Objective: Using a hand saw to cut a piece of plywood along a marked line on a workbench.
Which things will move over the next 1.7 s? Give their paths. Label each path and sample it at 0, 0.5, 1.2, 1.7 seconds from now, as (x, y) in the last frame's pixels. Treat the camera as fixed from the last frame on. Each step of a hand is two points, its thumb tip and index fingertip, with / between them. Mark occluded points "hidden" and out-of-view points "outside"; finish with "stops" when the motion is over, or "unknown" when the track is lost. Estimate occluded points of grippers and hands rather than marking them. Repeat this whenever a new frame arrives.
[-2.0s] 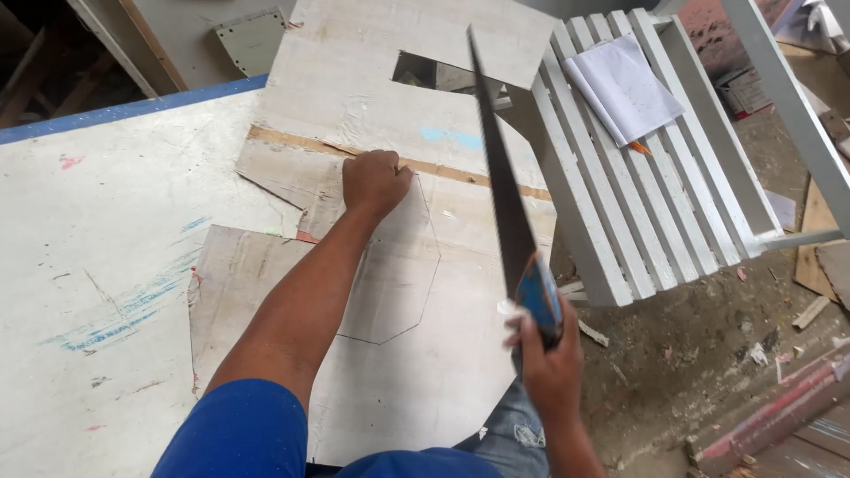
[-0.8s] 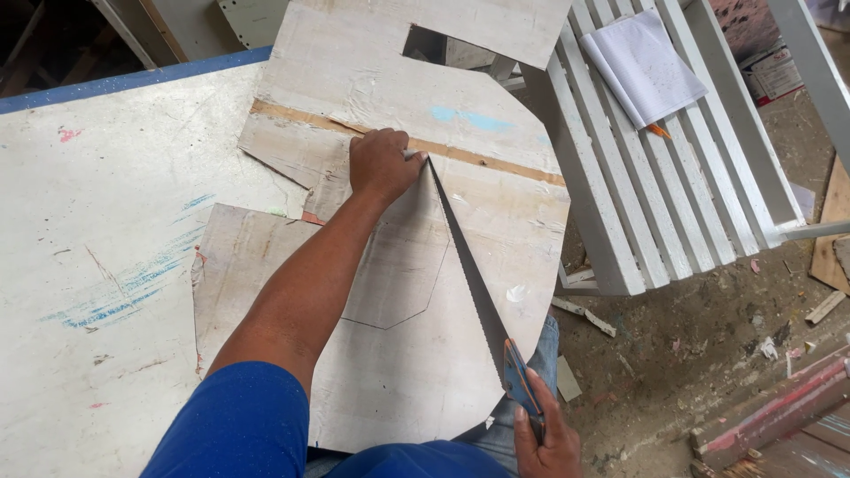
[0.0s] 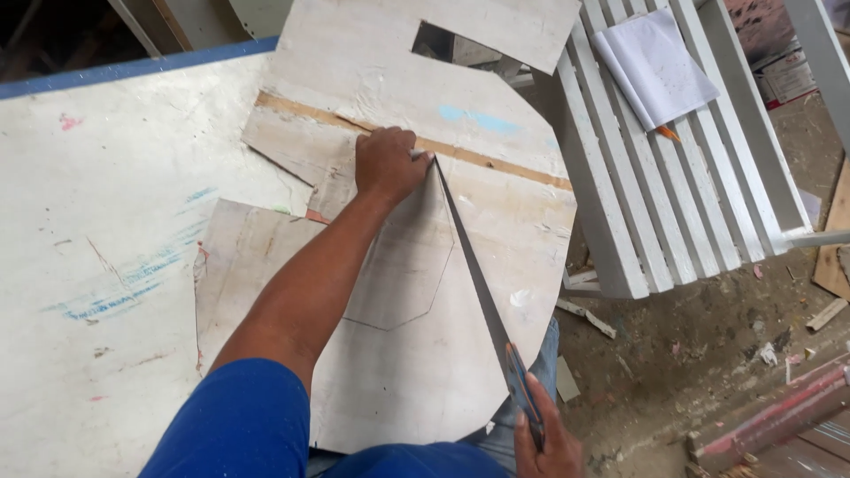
left hand: (430, 153)/(409, 164) (423, 140)/(407, 164) stops
right hand: (520, 416)/(533, 378) (509, 403)/(522, 364) (516, 420)/(525, 386) (512, 401)/(522, 363)

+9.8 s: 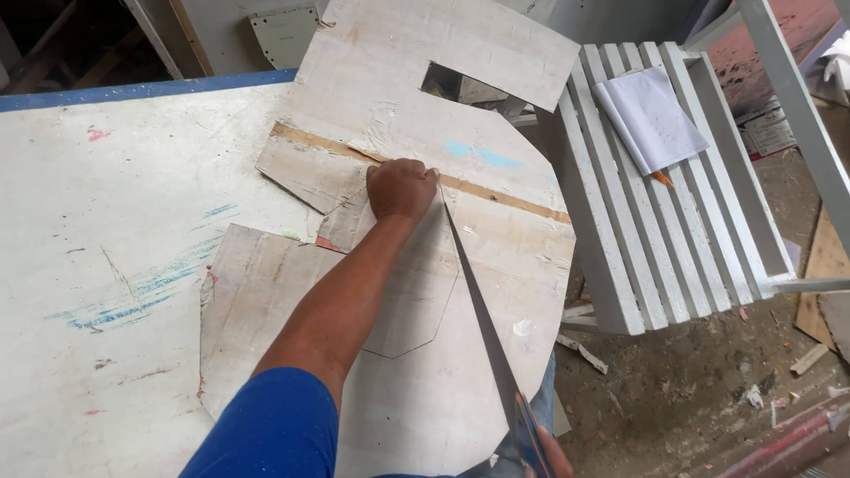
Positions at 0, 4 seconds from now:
hand saw with blue handle: (497, 356) (492, 339)
right hand: (531, 454)/(543, 426) (523, 440)/(537, 402)

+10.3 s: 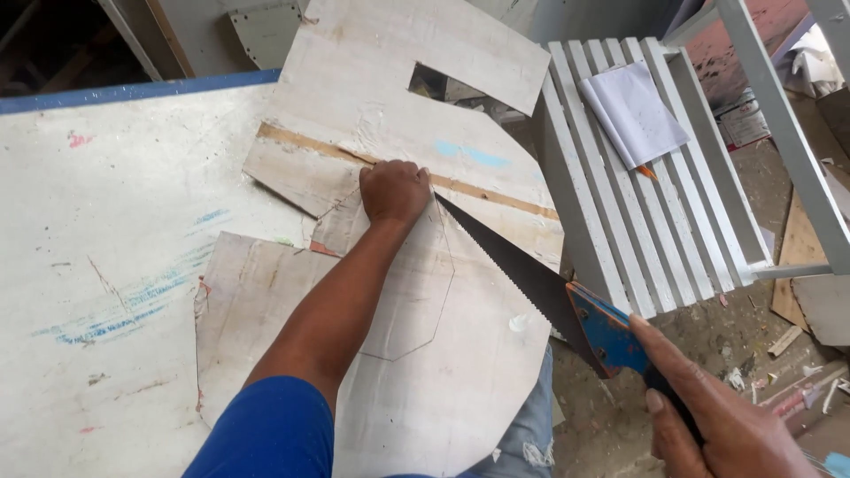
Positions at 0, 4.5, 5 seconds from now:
hand saw with blue handle: (558, 303) (515, 326) (514, 334)
left hand: (420, 168)/(411, 189) (440, 181)/(413, 195) (448, 182)/(414, 196)
right hand: (646, 395)/(643, 311) (599, 436)/(581, 378) (598, 445)/(589, 388)

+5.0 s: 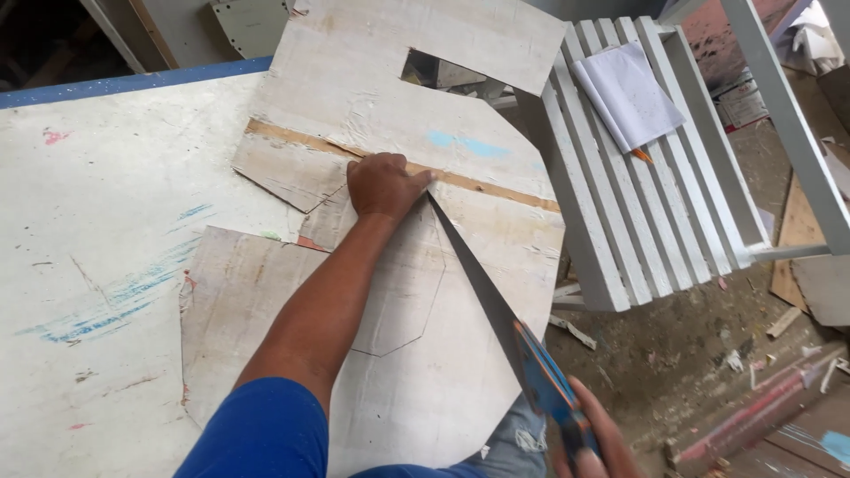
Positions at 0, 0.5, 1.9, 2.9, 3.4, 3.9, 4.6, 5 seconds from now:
hand saw with blue handle: (507, 329) (522, 347) (520, 343) (514, 336) (510, 322) (506, 332) (527, 354) (516, 341)
left hand: (441, 176)/(407, 191) (437, 176)/(406, 191) (435, 176)/(407, 190) (416, 166)/(407, 187) (417, 164)/(408, 185) (416, 164)/(407, 183) (419, 163)/(406, 186) (428, 171)/(403, 188)
right hand: (590, 442)/(583, 383) (598, 454)/(600, 396) (601, 443)/(588, 392) (588, 442)/(582, 384) (586, 422)/(573, 371) (583, 447)/(571, 385) (604, 450)/(599, 404) (586, 448)/(579, 392)

